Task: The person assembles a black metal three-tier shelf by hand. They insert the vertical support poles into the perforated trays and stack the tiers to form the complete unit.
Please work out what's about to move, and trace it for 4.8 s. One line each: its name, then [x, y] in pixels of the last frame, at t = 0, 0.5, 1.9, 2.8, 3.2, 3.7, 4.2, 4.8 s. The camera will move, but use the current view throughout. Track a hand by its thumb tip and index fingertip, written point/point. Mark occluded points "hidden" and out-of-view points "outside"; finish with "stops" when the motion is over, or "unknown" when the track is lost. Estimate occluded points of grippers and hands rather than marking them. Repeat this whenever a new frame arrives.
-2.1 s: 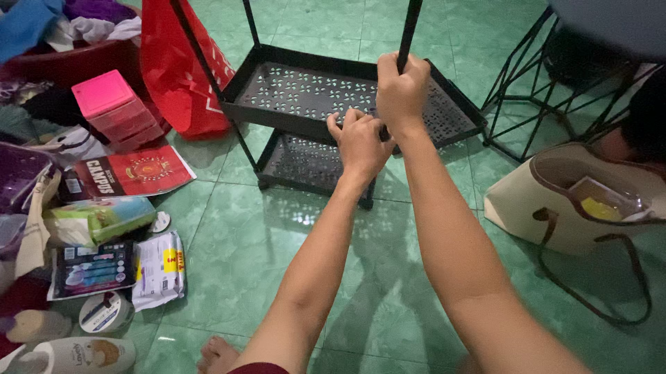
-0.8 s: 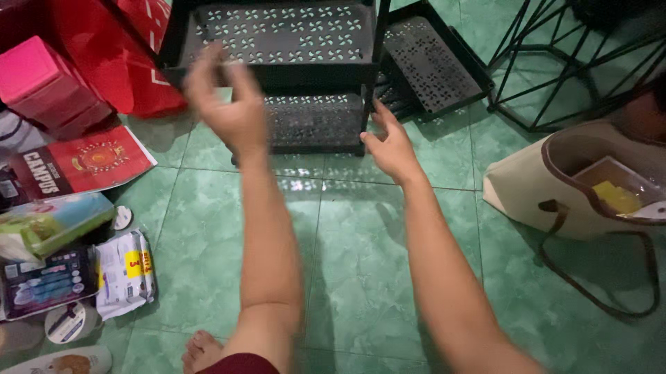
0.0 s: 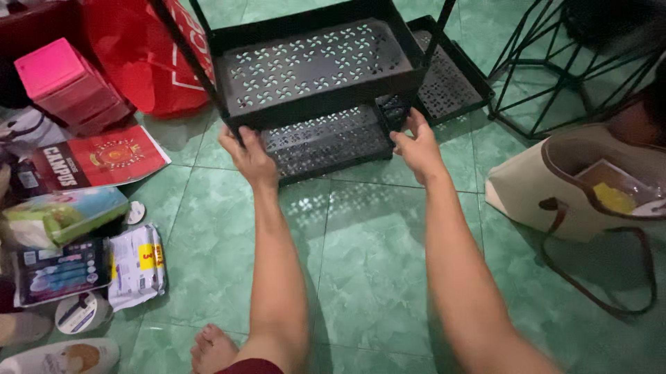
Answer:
black shelf frame with poles: [310, 85] [305, 111] [340, 173] [361, 142] [383, 177] [346, 156] [331, 143] [318, 95]
left hand: [243, 130]/[234, 124] [333, 116]/[306, 80] [357, 131]/[332, 123] [358, 130]/[330, 124] [357, 131]/[328, 121] [357, 129]/[328, 121] [357, 127]/[326, 117] [337, 113]/[312, 97]
right hand: [393, 134]/[412, 109] [406, 126]/[427, 96] outside [446, 56]/[429, 79] outside outside/[452, 22] [458, 62]/[427, 71] [446, 100]/[456, 82]

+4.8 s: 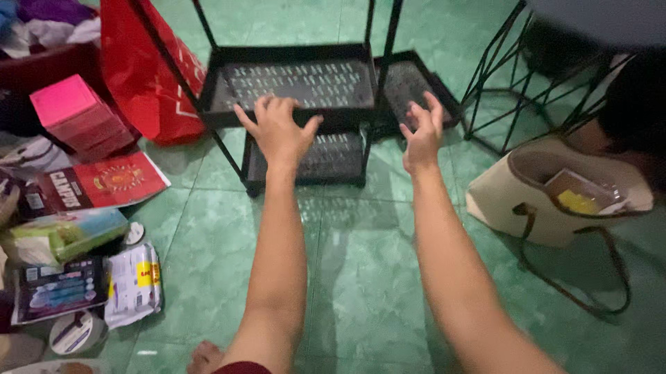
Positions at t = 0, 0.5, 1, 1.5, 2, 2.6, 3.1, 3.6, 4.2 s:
black shelf frame with poles: [297, 96] [298, 79] [298, 74] [295, 70] [294, 70] [272, 93] stops
black perforated tray: [411, 85] [411, 85] [413, 83] [409, 79] [440, 59] [476, 73] [405, 81] [320, 154] [285, 148]
left hand: [320, 122]/[297, 108] [316, 101]/[292, 91] [314, 96]/[290, 88] [315, 91]/[289, 83] [319, 103]/[293, 82] [335, 98]/[292, 58] [338, 109]/[253, 55] [257, 157]/[233, 144] [196, 154]/[176, 142]
right hand: [416, 108]/[425, 93] [419, 142]/[417, 152] [415, 121]/[414, 134] [412, 129]/[403, 131] [410, 139]/[401, 136] [422, 166]/[416, 155] [413, 175]/[415, 149] [422, 157]/[419, 136] [431, 123]/[429, 97]

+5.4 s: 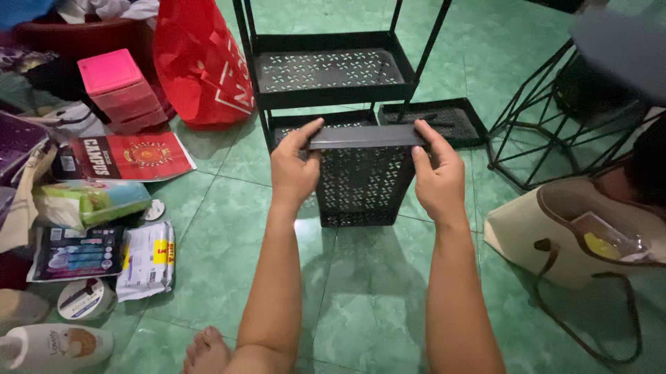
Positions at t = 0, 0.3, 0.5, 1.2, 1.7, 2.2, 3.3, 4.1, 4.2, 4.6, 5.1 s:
black perforated tray: [362, 171] [360, 172] [370, 176] [388, 182] [366, 139] [411, 83] outside outside outside outside outside
left hand: [315, 150]/[319, 119] [313, 145]/[310, 116] [324, 152]/[316, 121] [330, 149]/[327, 125] [281, 136]/[275, 115] [292, 117]/[284, 83] outside outside outside outside outside
right hand: [415, 150]/[418, 124] [411, 152]/[421, 123] [430, 145]/[441, 119] [451, 133]/[451, 119] [469, 166]/[451, 165] [495, 146]/[466, 138] outside outside outside outside outside

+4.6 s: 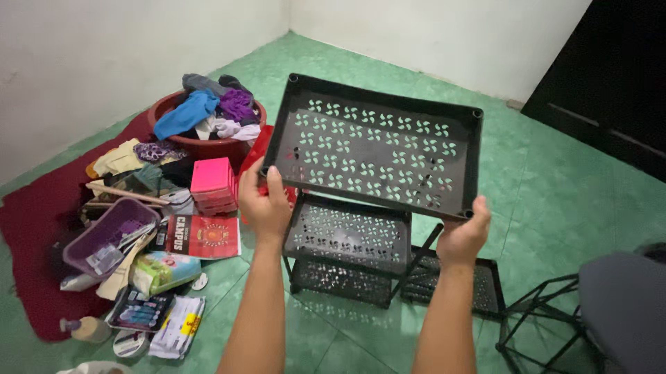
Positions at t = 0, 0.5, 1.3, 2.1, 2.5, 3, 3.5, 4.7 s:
black perforated tray: [375, 148] [370, 159] [377, 167] [381, 179] [351, 223] [308, 282] [299, 284] [334, 288]
left hand: [272, 170]/[266, 161] [264, 181]/[274, 169] [261, 203]/[277, 183] [237, 194]/[271, 172] [225, 225]/[256, 194] [232, 236]/[241, 222] [240, 231]/[254, 220] [270, 217]/[272, 233]
right hand: [482, 199]/[465, 186] [468, 193]/[447, 190] [482, 213]/[467, 182] [455, 280]/[462, 231] [412, 323]/[407, 297] [264, 261]/[266, 233] [252, 247]/[253, 242] [369, 261]/[357, 259]

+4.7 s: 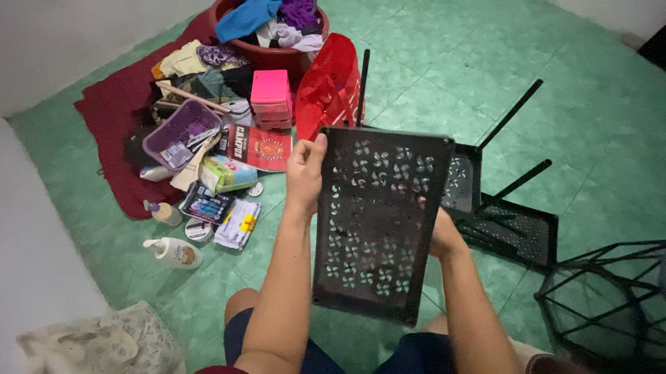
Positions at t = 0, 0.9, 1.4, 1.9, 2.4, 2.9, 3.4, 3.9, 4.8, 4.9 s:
black perforated tray: [379, 220] [405, 225] [403, 225] [402, 209] [406, 206] [411, 209] [415, 180] [416, 132] [457, 93] [450, 92]
left hand: [322, 138]/[322, 156] [359, 128]/[355, 147] [370, 130]/[365, 142] [359, 117]/[351, 132] [348, 109]/[353, 126] [360, 105]/[364, 125] [341, 89]/[348, 107] [297, 109]/[312, 112] [314, 106]/[339, 105] [314, 107]/[339, 103]
right hand: [418, 199]/[406, 195] [423, 171]/[406, 165] [435, 163]/[414, 158] [442, 147]/[417, 143] [448, 172]/[426, 169] [460, 131]/[417, 126] [519, 182]/[458, 168] [494, 223]/[483, 188] [576, 154]/[557, 140] [579, 141]/[555, 135]

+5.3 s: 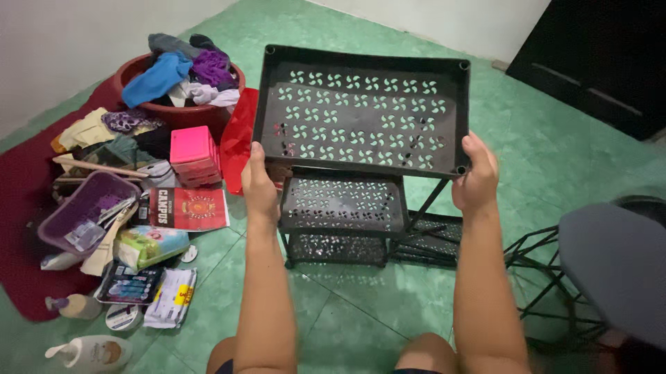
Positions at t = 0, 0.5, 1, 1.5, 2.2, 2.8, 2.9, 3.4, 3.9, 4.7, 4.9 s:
black perforated tray: [361, 114] [363, 120] [365, 123] [366, 123] [367, 125] [367, 125] [368, 125] [362, 124] [356, 126] stops
left hand: [254, 149]/[278, 148] [261, 146]/[283, 162] [257, 148]/[278, 148] [262, 151]/[282, 146] [265, 152]/[287, 156] [265, 153]/[284, 154] [264, 153]/[284, 154] [257, 151]/[277, 154] [250, 150]/[270, 141] stops
right hand: [471, 139]/[451, 125] [470, 135]/[448, 125] [470, 131]/[451, 131] [473, 129]/[447, 128] [475, 129]/[448, 129] [475, 130]/[447, 126] [475, 128]/[447, 126] [467, 130]/[445, 133] [464, 133]/[441, 135] stops

